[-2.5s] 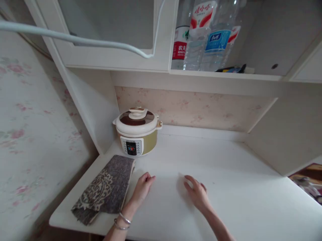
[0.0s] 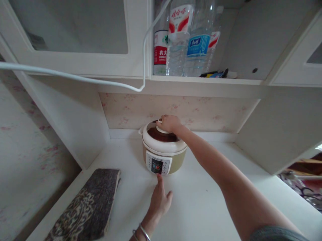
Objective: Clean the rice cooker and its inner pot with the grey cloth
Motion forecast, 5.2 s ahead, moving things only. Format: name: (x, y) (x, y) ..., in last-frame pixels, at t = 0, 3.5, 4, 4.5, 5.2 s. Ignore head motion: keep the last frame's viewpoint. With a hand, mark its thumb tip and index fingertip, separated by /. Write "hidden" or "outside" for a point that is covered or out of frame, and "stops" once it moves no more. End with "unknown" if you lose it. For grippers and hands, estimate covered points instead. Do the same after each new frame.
olive and white rice cooker body: (164, 157) (172, 145) stops
round rice cooker lid: (165, 135) hidden (217, 156) stops
grey patterned cloth: (88, 206) (88, 206) (88, 206) (95, 209) (203, 212)
left hand: (169, 191)/(158, 174) (179, 159)/(162, 144) (154, 164)/(152, 153) (98, 187)/(99, 183) (161, 134)/(159, 141)

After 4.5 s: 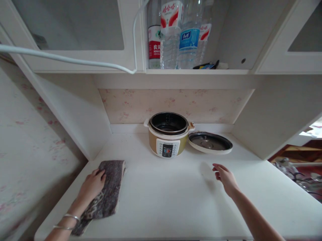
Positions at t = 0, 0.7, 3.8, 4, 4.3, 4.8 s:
gold and black inner pot: (169, 124) (169, 124) (120, 144) stops
grey patterned cloth: (103, 192) (198, 190) (186, 195) stops
left hand: (104, 175)/(105, 171) (158, 124)/(157, 131) (104, 145)/(101, 146) unknown
right hand: (214, 165)/(213, 165) (185, 198)/(182, 185) (170, 204)/(170, 191) (171, 200)/(170, 190) (174, 183)/(173, 187) (171, 185)/(170, 189)

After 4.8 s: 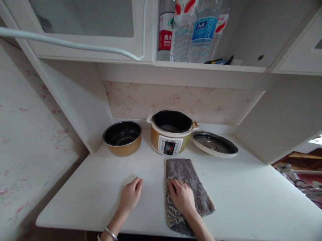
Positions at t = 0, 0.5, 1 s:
left hand: (143, 181)/(141, 189) (147, 185)/(146, 192) (108, 142)/(107, 143)
right hand: (172, 182)/(170, 186) (172, 183)/(170, 186) (165, 187)/(173, 176)

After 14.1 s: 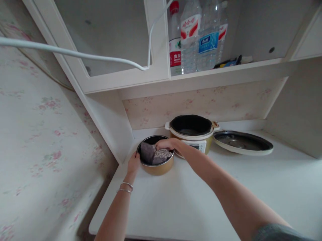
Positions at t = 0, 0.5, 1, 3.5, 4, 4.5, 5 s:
gold and black inner pot: (156, 157) (152, 152) (151, 152) (151, 146) stops
grey patterned cloth: hidden (182, 162) hidden hidden hidden (157, 170) (168, 173)
left hand: (138, 152)/(140, 151) (136, 156)/(135, 152) (139, 158)/(141, 154) (146, 156)/(146, 156) (140, 153)/(142, 149) (158, 158)/(161, 154) (173, 159)/(170, 158)

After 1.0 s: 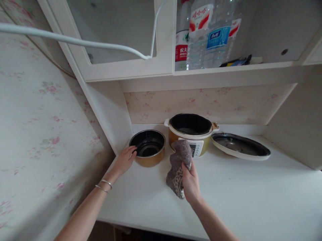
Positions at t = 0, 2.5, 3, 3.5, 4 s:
grey patterned cloth: hidden hidden hidden (152, 165) (162, 169)
left hand: (136, 152)/(137, 148) (142, 150)/(142, 150) (137, 147)/(139, 143) (154, 154)/(157, 150) (168, 156)/(166, 154)

